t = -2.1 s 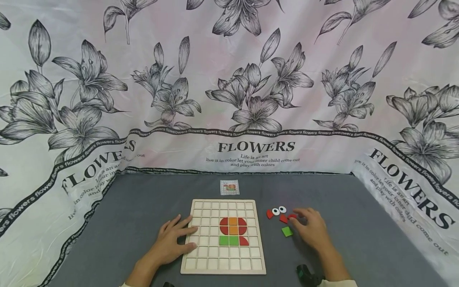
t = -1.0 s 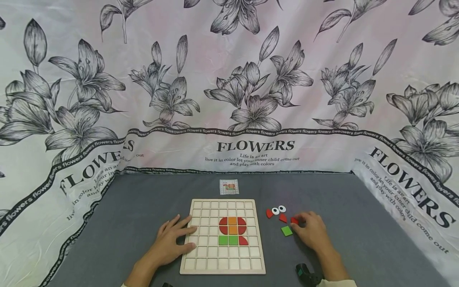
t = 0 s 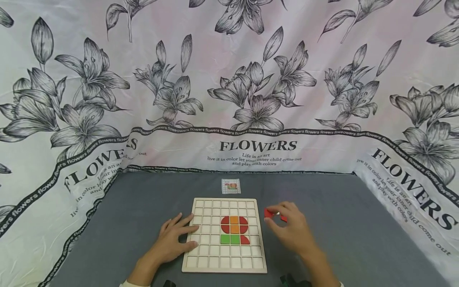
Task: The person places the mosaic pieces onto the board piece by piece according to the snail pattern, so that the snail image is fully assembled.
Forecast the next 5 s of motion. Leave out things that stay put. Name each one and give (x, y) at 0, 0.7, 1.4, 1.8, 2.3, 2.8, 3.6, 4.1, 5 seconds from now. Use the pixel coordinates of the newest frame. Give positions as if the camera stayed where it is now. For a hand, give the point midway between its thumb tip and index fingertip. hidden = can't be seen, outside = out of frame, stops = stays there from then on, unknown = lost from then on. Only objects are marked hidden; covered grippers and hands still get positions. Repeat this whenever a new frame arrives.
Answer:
red quarter-circle tile: (268, 213) (232, 221) (217, 233) (215, 238) stops
right hand: (268, 215) (235, 223) (219, 232) (217, 236) (217, 238) (218, 237) (233, 220) (269, 210) (291, 222)

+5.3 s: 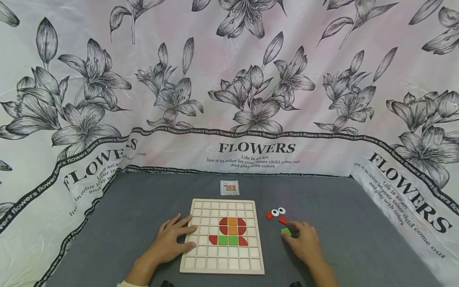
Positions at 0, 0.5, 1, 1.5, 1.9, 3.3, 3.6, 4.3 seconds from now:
green square tile: (286, 232) (287, 231) (284, 226) (277, 214) (262, 209) (215, 218) (214, 224) (213, 229)
right hand: (288, 228) (289, 231) (287, 223) (278, 214) (263, 209) (216, 217) (215, 223) (215, 226)

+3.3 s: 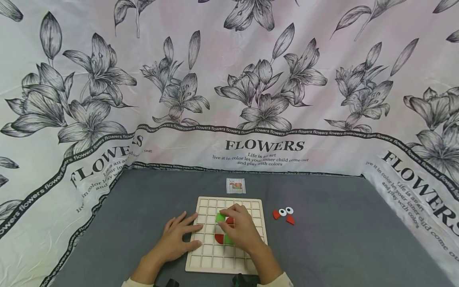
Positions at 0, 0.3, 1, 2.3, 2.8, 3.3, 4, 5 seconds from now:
green square tile: (221, 218) (220, 224) (219, 228) stops
red quarter-circle tile: (290, 220) (290, 220) (290, 220) hidden hidden (289, 217) (290, 216) (258, 202)
right hand: (222, 216) (221, 222) (221, 226) (272, 205) (290, 208) (291, 214) (291, 215) (258, 203)

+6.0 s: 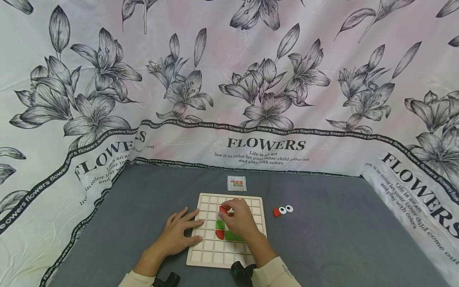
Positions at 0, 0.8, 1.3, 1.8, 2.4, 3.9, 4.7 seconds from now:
red quarter-circle tile: (276, 212) (276, 212) (276, 212) (276, 212) (276, 212) (273, 215) (270, 205)
right hand: (223, 209) (221, 214) (226, 211) (245, 199) (275, 195) (274, 215) (272, 204)

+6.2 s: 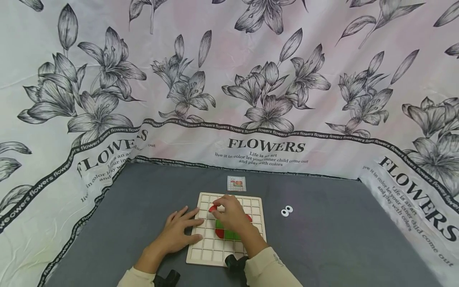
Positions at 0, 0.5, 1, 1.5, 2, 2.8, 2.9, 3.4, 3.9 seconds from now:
right hand: (216, 207) (214, 212) (214, 212) (214, 213) (215, 214) (230, 199) (236, 196) (270, 190) (291, 198)

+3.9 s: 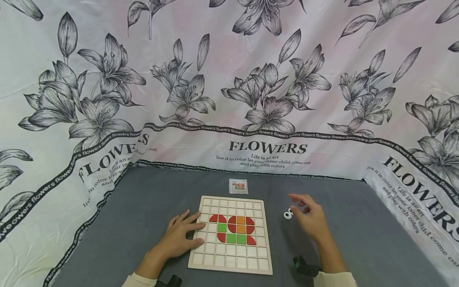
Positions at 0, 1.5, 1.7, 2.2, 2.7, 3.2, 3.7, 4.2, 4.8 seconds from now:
round white eye tile: (288, 215) (285, 216) (284, 211) (263, 199) (235, 195) (225, 204) (223, 208) stops
right hand: (293, 200) (288, 215) (286, 211) (264, 199) (237, 196) (227, 203) (226, 207) (227, 205) (251, 188)

